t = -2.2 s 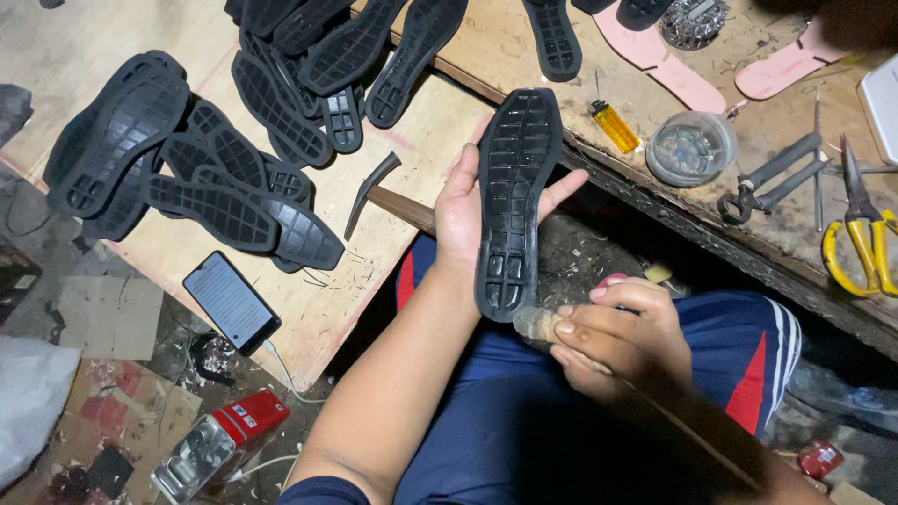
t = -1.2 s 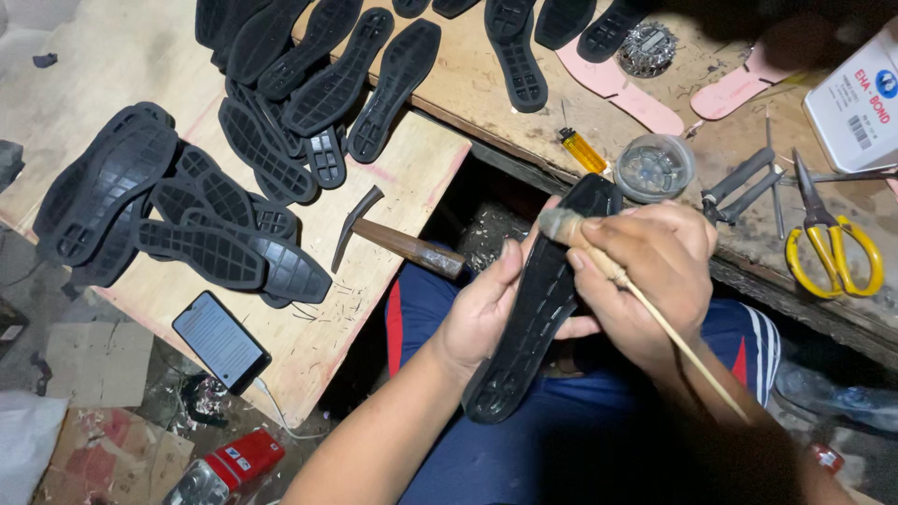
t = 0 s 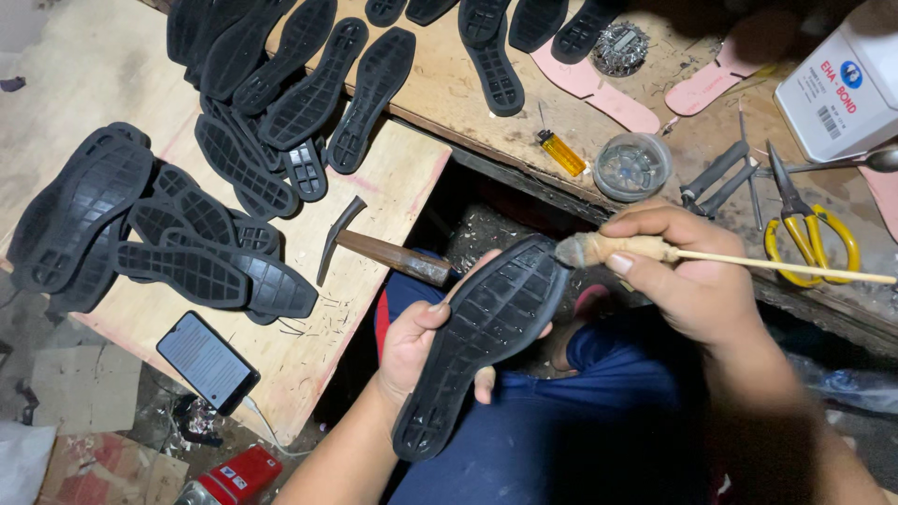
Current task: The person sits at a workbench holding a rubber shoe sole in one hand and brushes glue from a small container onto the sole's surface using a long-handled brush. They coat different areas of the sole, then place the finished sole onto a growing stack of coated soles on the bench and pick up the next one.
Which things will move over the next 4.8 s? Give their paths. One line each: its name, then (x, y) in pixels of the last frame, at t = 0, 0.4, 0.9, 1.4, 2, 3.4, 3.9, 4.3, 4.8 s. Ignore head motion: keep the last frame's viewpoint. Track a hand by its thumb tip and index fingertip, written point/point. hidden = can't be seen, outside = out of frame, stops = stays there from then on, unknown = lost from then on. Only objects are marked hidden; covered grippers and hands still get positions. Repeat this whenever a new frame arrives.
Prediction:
long-handled glue brush: (702, 255) (682, 307) (661, 322) (612, 421) (691, 275) (654, 339) (720, 342) (693, 349) (689, 353)
black rubber shoe sole: (474, 341) (473, 336) (479, 326) (474, 305) (499, 337) (452, 286) (390, 123) (411, 117) (408, 99)
left hand: (440, 307)/(501, 250) (432, 300)/(492, 243) (444, 289)/(506, 262) (448, 261)/(503, 236) (458, 304)/(517, 248) (439, 232)/(474, 226) (379, 141)/(393, 129) (399, 144)/(411, 131) (398, 130)/(414, 121)
right hand: (618, 262)/(612, 237) (603, 301)/(600, 274) (587, 303)/(595, 271) (521, 421)/(515, 390) (615, 256)/(626, 228) (584, 337)/(579, 310) (674, 321)/(661, 309) (645, 331)/(633, 319) (640, 334)/(631, 323)

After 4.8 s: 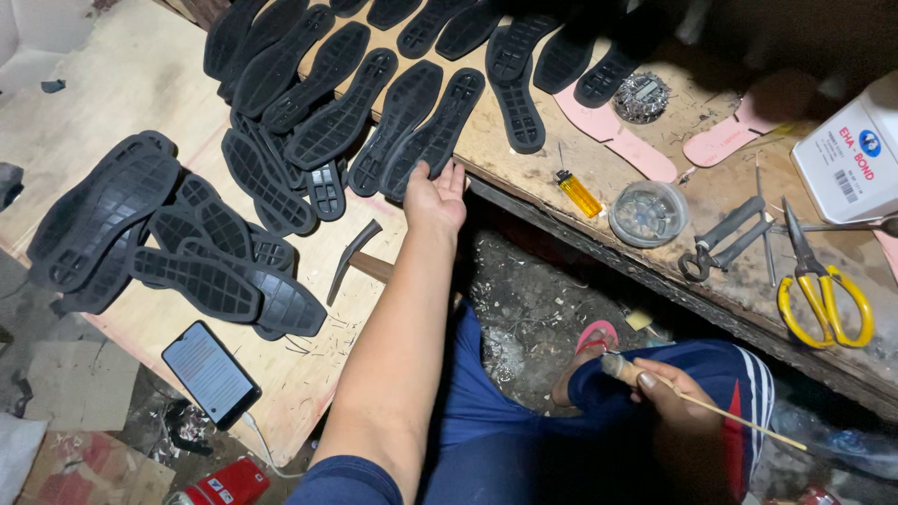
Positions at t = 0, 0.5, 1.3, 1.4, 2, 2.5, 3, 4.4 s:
long-handled glue brush: (695, 401) (692, 410) (740, 384) (756, 340) (693, 211) (694, 333) (632, 391) (670, 371)
black rubber shoe sole: (509, 87) (511, 87) (487, 168) (474, 266) (453, 396) (516, 385) (518, 395) (495, 409)
left hand: (417, 156)/(434, 148) (542, 150)/(505, 125) (407, 101)/(381, 82) (356, 173)/(384, 165) (449, 360)/(480, 313) (499, 383)/(543, 290) (502, 406)/(538, 301) (478, 393)/(543, 318)
right hand: (645, 377)/(636, 365) (648, 385)/(637, 374) (672, 350)/(673, 328) (689, 305)/(698, 286) (651, 205)/(661, 192) (612, 313)/(623, 283) (577, 329)/(604, 312) (603, 331)/(621, 307)

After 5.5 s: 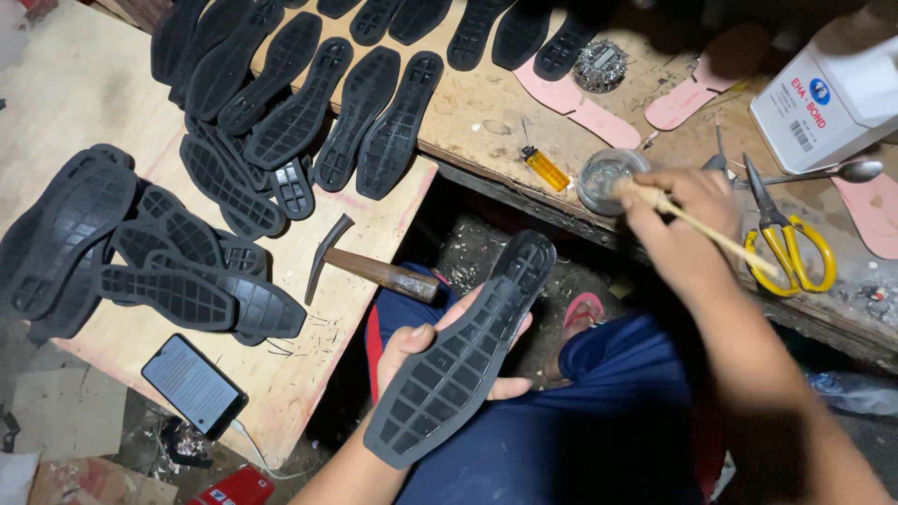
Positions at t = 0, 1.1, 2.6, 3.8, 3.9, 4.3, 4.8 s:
long-handled glue brush: (690, 220) (655, 287) (598, 396) (608, 324) (583, 388) (599, 379) (609, 334)
black rubber shoe sole: (466, 348) (485, 313) (511, 269) (521, 303) (516, 299) (499, 322) (498, 327)
left hand: (421, 333)/(503, 279) (431, 330)/(507, 240) (485, 259)/(523, 210) (444, 280)/(525, 236) (444, 271)/(524, 239) (444, 279)/(510, 257) (437, 294)/(517, 261)
right hand: (627, 200)/(638, 183) (582, 280)/(584, 255) (524, 386)/(531, 360) (548, 292)/(560, 276) (525, 334)/(533, 319) (527, 340)/(527, 322) (548, 304)/(546, 282)

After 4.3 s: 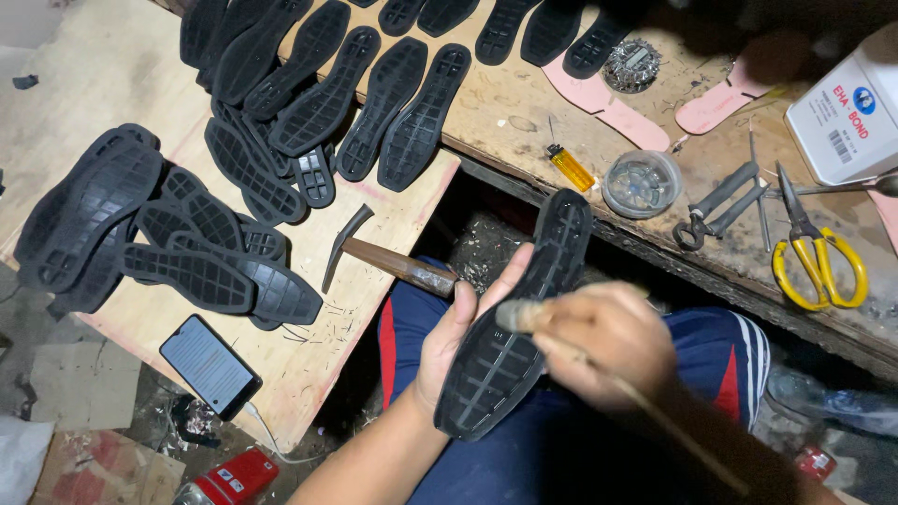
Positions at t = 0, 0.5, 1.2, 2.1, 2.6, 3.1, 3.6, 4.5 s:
long-handled glue brush: (617, 383) (630, 339) (696, 180) (630, 321) (615, 349) (597, 400) (610, 376) (592, 413)
black rubber shoe sole: (516, 320) (516, 326) (478, 321) (521, 306) (527, 276) (515, 253) (505, 241) (490, 241)
left hand: (464, 274)/(530, 255) (457, 288)/(538, 260) (440, 297)/(497, 256) (479, 270)/(532, 241) (472, 238)/(536, 210) (449, 210)/(513, 180) (429, 199)/(503, 166) (444, 215)/(488, 166)
right hand: (545, 340)/(546, 322) (568, 304)/(568, 283) (663, 184)/(668, 174) (553, 303)/(565, 278) (530, 340)/(542, 309) (519, 374)/(521, 352) (537, 367)/(541, 340) (531, 357)/(541, 348)

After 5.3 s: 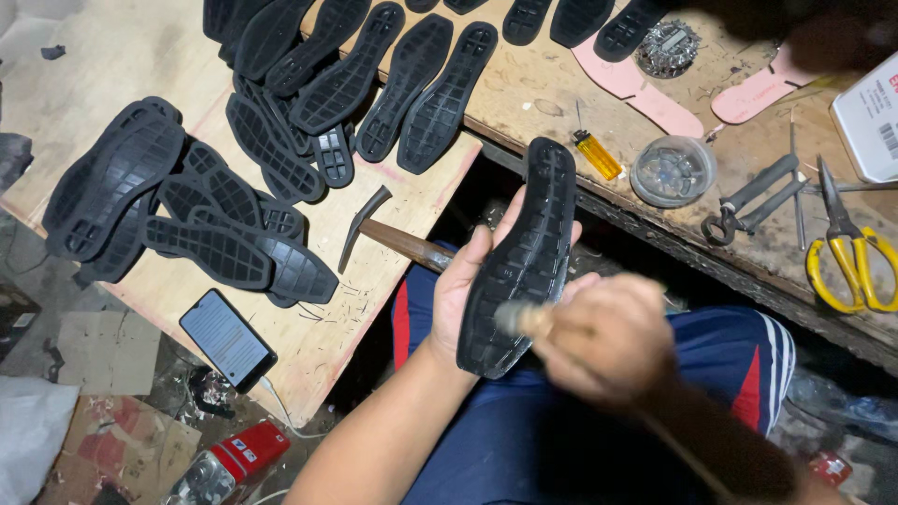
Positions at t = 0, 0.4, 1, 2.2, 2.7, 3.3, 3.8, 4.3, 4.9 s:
long-handled glue brush: (610, 389) (645, 312) (591, 393) (693, 292) (653, 354) (702, 320) (657, 321) (642, 347) (629, 392)
black rubber shoe sole: (522, 262) (531, 275) (483, 319) (472, 338) (468, 335) (471, 342) (484, 347) (484, 316) (499, 280)
left hand: (475, 225)/(536, 185) (489, 245)/(546, 205) (445, 278)/(525, 234) (440, 306)/(525, 269) (434, 309)/(517, 265) (441, 319)/(537, 285) (460, 317)/(547, 291) (431, 276)/(525, 248) (447, 238)/(528, 213)
right hand: (536, 326)/(538, 315) (569, 273)/(578, 256) (543, 333)/(548, 311) (615, 269)/(631, 244) (593, 318)/(608, 296) (622, 283)/(645, 261) (603, 282)/(621, 258) (569, 331)/(573, 317) (566, 347)/(574, 321)

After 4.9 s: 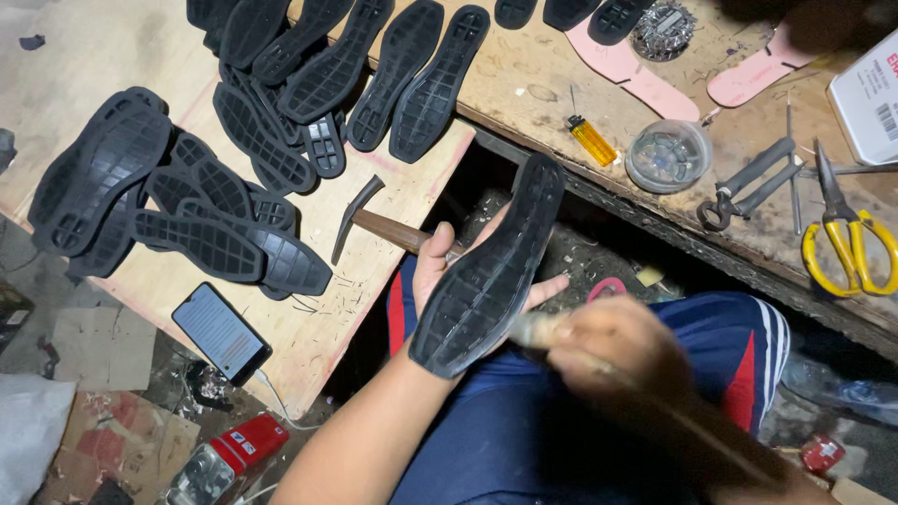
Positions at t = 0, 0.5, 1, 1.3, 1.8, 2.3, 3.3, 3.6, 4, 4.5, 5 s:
long-handled glue brush: (624, 379) (627, 356) (576, 409) (599, 346) (714, 299) (709, 350) (668, 322) (659, 315) (661, 314) (682, 327) (662, 318)
black rubber shoe sole: (494, 269) (528, 224) (546, 229) (540, 246) (491, 238) (466, 135) (498, 98) stops
left hand: (440, 227)/(522, 201) (463, 198)/(547, 164) (496, 198)/(569, 174) (488, 213)/(561, 197) (459, 254)/(480, 169) (468, 144)/(478, 134) (497, 273)/(500, 257) (486, 299)/(492, 292) (514, 327)/(525, 332) (402, 275)/(394, 260) (375, 283)/(369, 280)
right hand: (561, 335)/(569, 309) (550, 363)/(551, 356) (529, 349)/(531, 338) (536, 317)/(536, 310) (652, 268)/(655, 249) (649, 325)/(646, 313) (614, 312)/(608, 298) (606, 305)/(601, 291) (623, 299)/(610, 288) (642, 313)/(628, 302) (614, 313)/(608, 301)

